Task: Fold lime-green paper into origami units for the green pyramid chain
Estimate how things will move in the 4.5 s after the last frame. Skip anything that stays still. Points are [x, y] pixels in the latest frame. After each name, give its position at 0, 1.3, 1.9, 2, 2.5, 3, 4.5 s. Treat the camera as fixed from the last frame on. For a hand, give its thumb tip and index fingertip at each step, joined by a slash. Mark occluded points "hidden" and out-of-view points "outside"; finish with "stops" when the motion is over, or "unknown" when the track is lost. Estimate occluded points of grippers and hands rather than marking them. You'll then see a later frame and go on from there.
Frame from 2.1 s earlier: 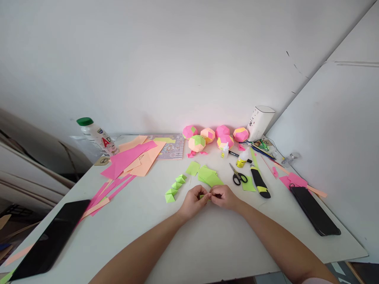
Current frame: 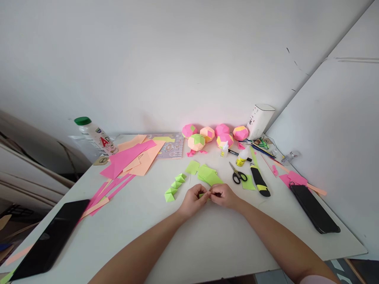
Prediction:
left hand: [210, 192]/[206, 196] [209, 191]/[205, 196] [203, 184]/[200, 190] [201, 182]/[199, 188] [202, 181]/[201, 183] [204, 185]/[205, 186] [206, 186]/[206, 182]
right hand: [209, 195]/[215, 201] [209, 195]/[215, 201] [210, 190]/[213, 198] [211, 189]/[212, 197] [212, 191]/[207, 188] [209, 194]/[206, 186] [213, 192]/[208, 192]

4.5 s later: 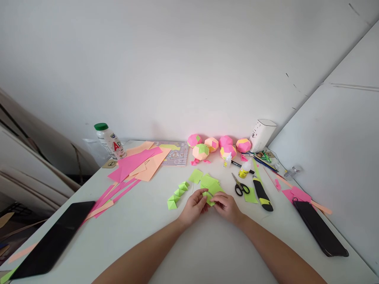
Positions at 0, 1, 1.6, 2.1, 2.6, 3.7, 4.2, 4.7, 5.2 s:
left hand: [208, 195]/[209, 192] [205, 193]/[208, 194] [206, 192]/[207, 193] [210, 197]/[208, 195] [209, 199]/[214, 197] [211, 202]/[208, 206] [211, 200]/[206, 206] [210, 197]/[209, 205] [208, 196]/[213, 196]

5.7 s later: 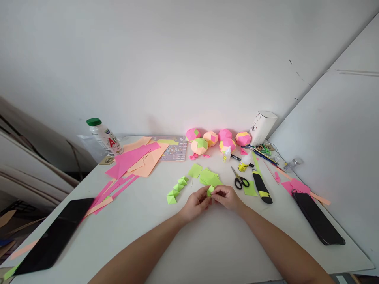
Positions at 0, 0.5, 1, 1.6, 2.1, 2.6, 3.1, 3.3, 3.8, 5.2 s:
left hand: [211, 198]/[212, 188] [209, 199]/[212, 188] [210, 201]/[213, 191] [209, 201]/[212, 191] [209, 190]/[206, 194] [209, 193]/[210, 190] [209, 197]/[210, 186] [210, 198]/[211, 187] [210, 197]/[211, 187] [210, 202]/[214, 193]
right hand: [212, 196]/[213, 196] [213, 200]/[213, 199] [216, 203]/[214, 201] [214, 196]/[214, 194] [213, 197]/[212, 196] [212, 199]/[209, 200] [212, 195]/[210, 196] [212, 195]/[211, 196] [212, 196]/[212, 194] [215, 201]/[216, 201]

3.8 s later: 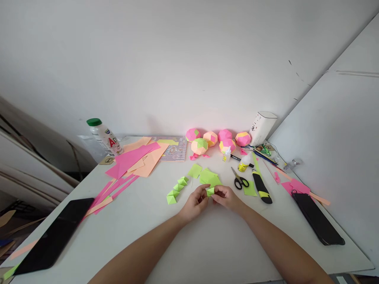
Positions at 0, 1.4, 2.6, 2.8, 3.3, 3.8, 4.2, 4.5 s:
left hand: [209, 197]/[211, 187] [210, 202]/[213, 193] [207, 190]/[211, 190] [207, 189]/[211, 190] [205, 188]/[209, 190] [207, 191]/[203, 198] [208, 192]/[205, 205] [207, 191]/[207, 203]
right hand: [212, 196]/[212, 195] [215, 202]/[216, 202] [213, 197]/[210, 193] [212, 194]/[210, 194] [212, 193]/[211, 193] [213, 192]/[214, 194] stops

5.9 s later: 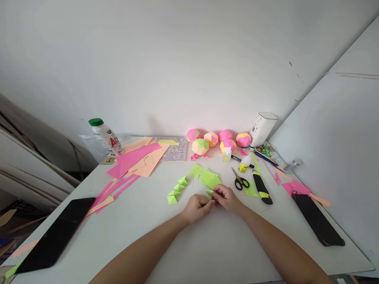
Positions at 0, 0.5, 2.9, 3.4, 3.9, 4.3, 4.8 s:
lime-green folded origami unit: [210, 192] [207, 194] [168, 206] stops
left hand: [214, 201]/[205, 213] [220, 224]/[210, 229] unknown
right hand: [212, 194]/[213, 195] [212, 194]/[210, 197] [193, 228]/[198, 229] [193, 228]/[198, 230] [204, 191]/[204, 195] [219, 190]/[217, 184] [221, 188]/[217, 190]

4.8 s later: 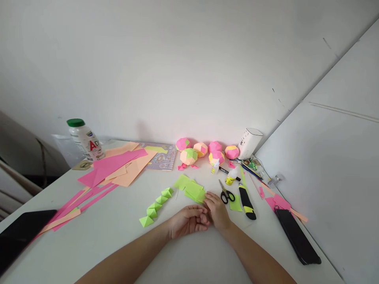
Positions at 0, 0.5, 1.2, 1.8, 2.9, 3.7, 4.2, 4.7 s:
lime-green paper square: [200, 196] [205, 199] [201, 208] [200, 207] [203, 208] stops
left hand: [204, 212]/[207, 212] [202, 205]/[203, 202] [202, 203]/[202, 212] [202, 204]/[204, 210] [205, 210]/[204, 215] [206, 212]/[205, 211] [206, 212]/[207, 210] [207, 214]/[206, 207]
right hand: [206, 201]/[202, 203] [213, 195]/[210, 197] [209, 207]/[208, 211] [204, 216]/[203, 213] [207, 208]/[207, 212] [208, 207]/[208, 214] [207, 209]/[205, 215] [207, 209]/[205, 215]

